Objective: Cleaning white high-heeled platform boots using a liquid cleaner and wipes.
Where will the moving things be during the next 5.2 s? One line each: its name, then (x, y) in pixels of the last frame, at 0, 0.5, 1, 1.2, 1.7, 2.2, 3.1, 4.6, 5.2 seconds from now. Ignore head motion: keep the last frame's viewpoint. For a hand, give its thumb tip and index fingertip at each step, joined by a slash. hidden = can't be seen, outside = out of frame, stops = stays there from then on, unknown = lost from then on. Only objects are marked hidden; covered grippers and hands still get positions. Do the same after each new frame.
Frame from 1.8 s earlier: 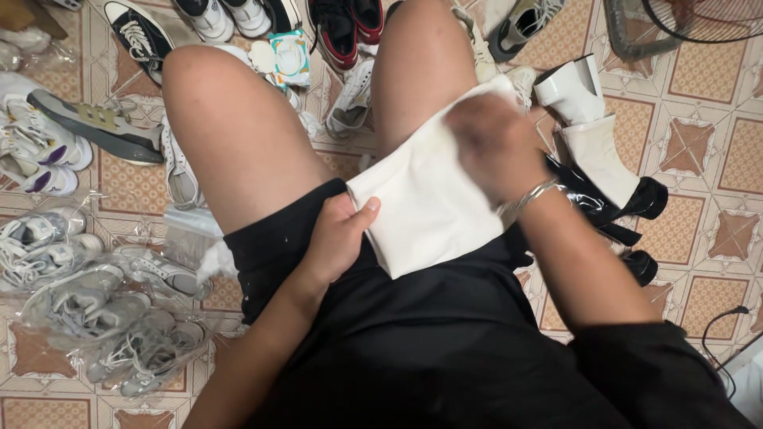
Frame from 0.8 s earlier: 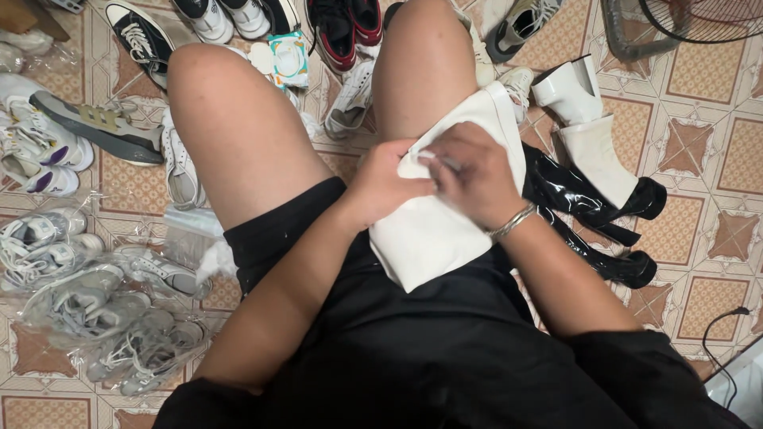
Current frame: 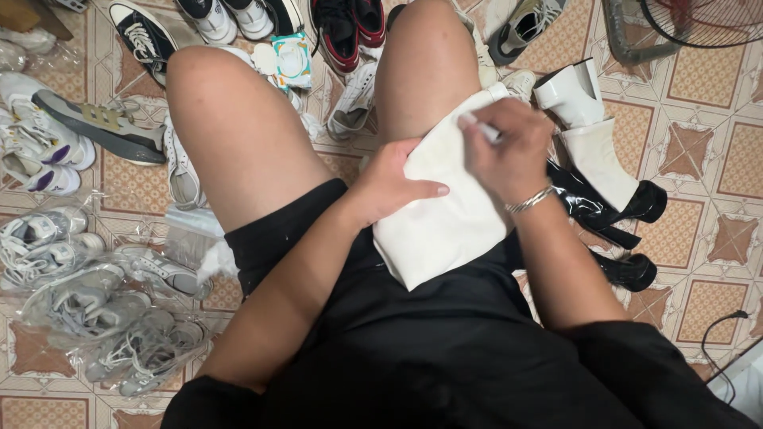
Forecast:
white high-heeled platform boot: (453, 197) (450, 216) (452, 209) (453, 197) (438, 169) (453, 190) (456, 180) (444, 199) (403, 199)
small crumpled white wipe: (479, 127) (438, 174) (459, 172) (490, 148) (444, 188) (526, 144) (501, 206) (477, 113) (614, 149)
left hand: (443, 193)/(448, 159) (436, 201)/(447, 160) (441, 200)/(443, 160) (438, 201)/(441, 164) (436, 201)/(438, 163) (436, 201)/(436, 165) (431, 169)/(433, 158) (429, 176)/(431, 165) (280, 231)/(295, 217)
right hand: (453, 138)/(459, 135) (432, 156)/(440, 157) (442, 159)/(452, 160) (456, 146)/(467, 150) (438, 175)/(448, 178) (506, 141)/(515, 146) (490, 198)/(492, 196) (459, 112)/(470, 110) (616, 139)/(608, 140)

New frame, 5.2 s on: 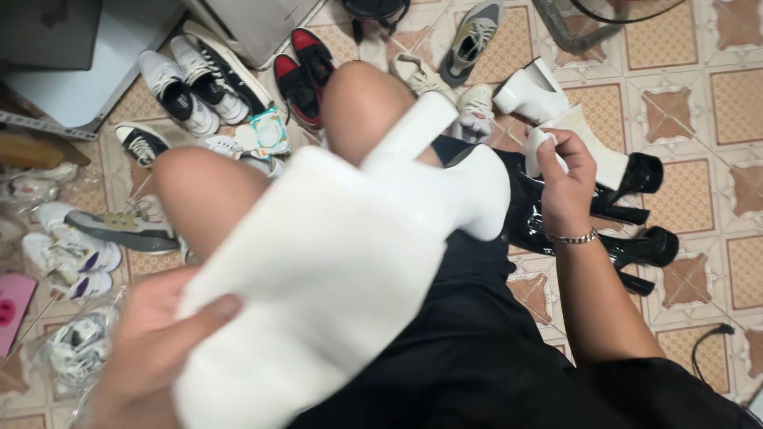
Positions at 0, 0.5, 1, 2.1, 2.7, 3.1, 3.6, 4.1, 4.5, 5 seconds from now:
white high-heeled platform boot: (352, 244) (330, 257) (346, 250) (355, 265) (336, 304) (305, 323) (318, 327) stops
small crumpled white wipe: (542, 150) (469, 172) (448, 213) (446, 208) (454, 126) (294, 123) (309, 125) (286, 125) (226, 171) hidden
left hand: (239, 301)/(255, 284) (236, 288)/(190, 250) (372, 262)/(314, 171) (379, 265)/(299, 193) (325, 309)/(279, 234) (251, 321)/(201, 291) (221, 206)/(205, 209) (215, 191)/(193, 169) (206, 184)/(162, 157) (199, 192)/(182, 170)
right hand: (541, 142)/(535, 144) (465, 164)/(464, 162) (440, 209)/(440, 199) (435, 203)/(430, 201) (436, 113)/(433, 114) (297, 128)/(284, 122) (309, 146)/(303, 131) (286, 136)/(287, 125) (252, 173)/(253, 172) (223, 219)/(218, 198)

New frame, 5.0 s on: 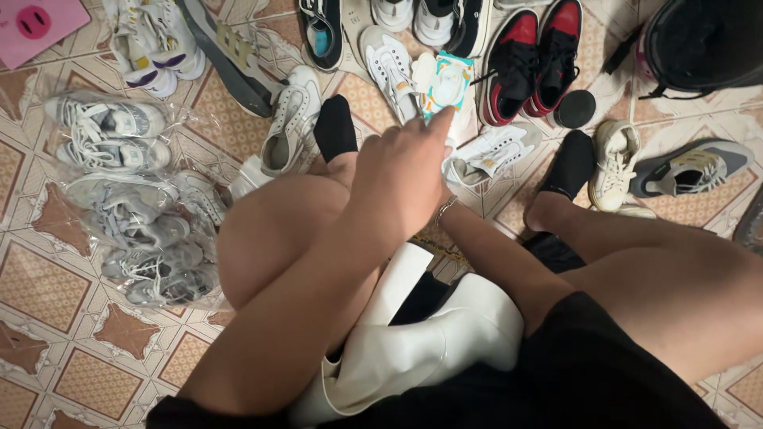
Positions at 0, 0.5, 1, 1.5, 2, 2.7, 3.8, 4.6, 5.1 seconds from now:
small crumpled white wipe: hidden hidden hidden (636, 138) (548, 147) (529, 150) (532, 155) (443, 101) (446, 139)
white plastic cleaner bottle with blue label: hidden hidden hidden (565, 127) (445, 108) (443, 100) (447, 93) (461, 160) (432, 172)
left hand: (444, 153)/(447, 109) (445, 146)/(444, 97) (441, 167)/(433, 92) (567, 178)/(535, 105) (477, 115)/(503, 100) (489, 114)/(508, 100) (500, 113)/(512, 104) (434, 161)/(457, 118) (438, 183)/(441, 156)
right hand: (395, 160)/(408, 132) (393, 157)/(403, 128) (417, 174)/(412, 149) (634, 163)/(608, 96) (537, 167)/(564, 121) (531, 170)/(543, 125) (535, 172)/(544, 130) (435, 181)/(438, 141) (420, 204)/(417, 175)

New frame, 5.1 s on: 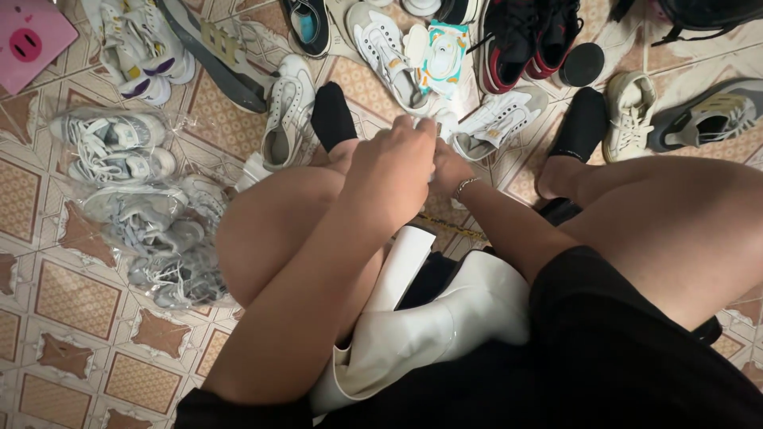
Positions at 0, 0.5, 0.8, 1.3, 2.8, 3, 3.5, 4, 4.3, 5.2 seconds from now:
white high-heeled platform boot: (403, 334) (398, 321) (440, 381) outside outside outside outside outside outside outside
small crumpled white wipe: (427, 122) (479, 97) (629, 175) (604, 390) (441, 427) (440, 420) (438, 404) (586, 381) (623, 414) (536, 427)
white plastic cleaner bottle with blue label: (423, 155) (404, 168) stops
left hand: (423, 167)/(423, 139) (435, 242)/(419, 197) (483, 249)/(486, 219) (521, 293)/(566, 272) (487, 275)/(542, 285) (485, 273)/(522, 286) (476, 281)/(511, 281) (459, 293)/(565, 313) (475, 316)/(571, 302) (476, 308)/(562, 308)
right hand: (420, 184)/(416, 155) (476, 112)/(479, 89) (598, 175)/(618, 154) (590, 391)/(629, 386) outside (529, 364)/(537, 363) (461, 399)/(466, 395) (565, 393)/(578, 392) outside/(610, 424) (556, 422)/outside

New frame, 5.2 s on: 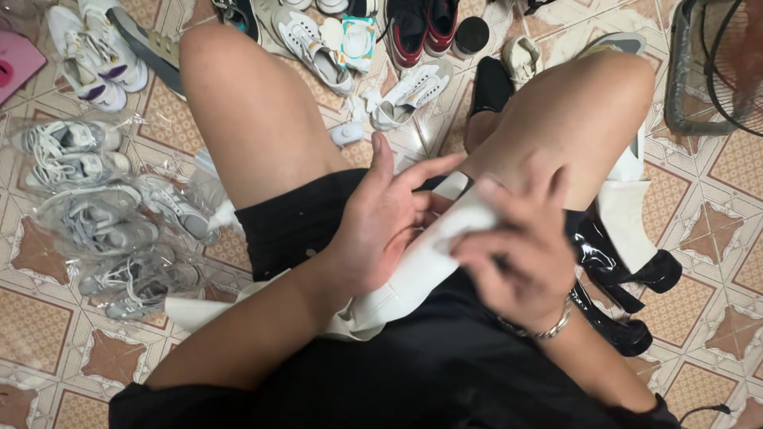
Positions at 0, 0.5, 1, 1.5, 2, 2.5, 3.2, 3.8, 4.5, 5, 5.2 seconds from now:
white high-heeled platform boot: (391, 298) (396, 300) (395, 308) (397, 303) (381, 266) (404, 271) (412, 264) stops
small crumpled white wipe: (451, 247) (479, 186) (495, 254) (506, 241) (586, 155) (612, 195) (542, 162) (528, 192) (544, 175) (495, 189) (545, 185)
left hand: (374, 138)/(462, 161) (379, 151)/(455, 158) (384, 151)/(457, 162) (385, 155)/(453, 166) (454, 216)/(450, 154) (395, 215)/(417, 156) (410, 202)/(419, 171) (403, 195)/(414, 175) (404, 195)/(414, 174) (410, 200)/(417, 167) (410, 202)/(417, 167)
right hand: (465, 237)/(469, 244) (490, 192)/(490, 191) (496, 256)/(491, 252) (502, 243)/(502, 233) (608, 167)/(601, 160) (615, 205)/(642, 187) (530, 177)/(536, 168) (520, 188)/(524, 181) (530, 179)/(533, 176) (511, 191)/(513, 185) (530, 188)/(531, 183)

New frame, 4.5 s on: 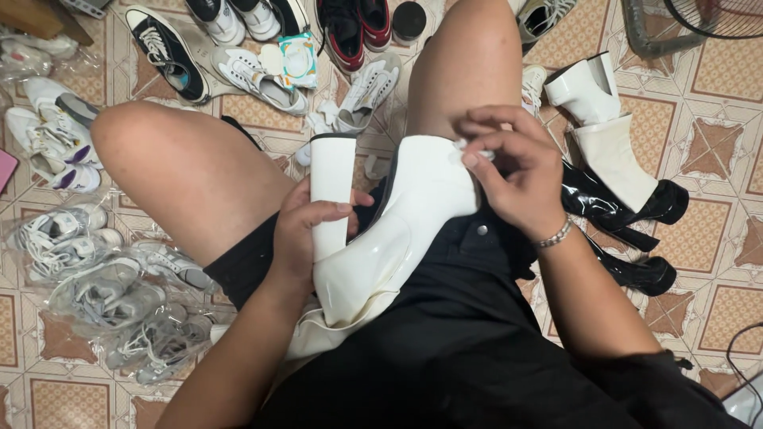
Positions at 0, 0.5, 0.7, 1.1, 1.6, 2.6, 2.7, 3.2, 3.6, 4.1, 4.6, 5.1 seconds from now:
white high-heeled platform boot: (364, 268) (366, 270) (367, 271) (369, 267) (364, 270) (352, 253) (351, 251) (355, 252) (356, 253) (355, 258) (351, 254) (351, 249)
small crumpled white wipe: (472, 153) (428, 179) (475, 162) (443, 177) (444, 204) (503, 143) (532, 132) (422, 134) (479, 146) (481, 157) (487, 166) (492, 157)
left hand: (340, 209)/(351, 183) (345, 212)/(350, 176) (345, 214)/(350, 176) (349, 211)/(352, 172) (349, 211)/(351, 170) (334, 193)/(344, 174) (331, 188)/(343, 177) (345, 190)/(345, 179) (344, 196)/(346, 183) (347, 198)/(345, 182) (341, 193)/(344, 183) (356, 203)/(370, 222)
right hand: (461, 160)/(463, 157) (444, 177)/(443, 171) (461, 169)/(461, 164) (447, 179)/(447, 173) (435, 205)/(437, 201) (501, 151)/(504, 151) (519, 140)/(521, 139) (427, 141)/(428, 133) (473, 152)/(473, 151) (477, 157)/(478, 154) (488, 161)/(490, 159) (503, 163)/(498, 160)

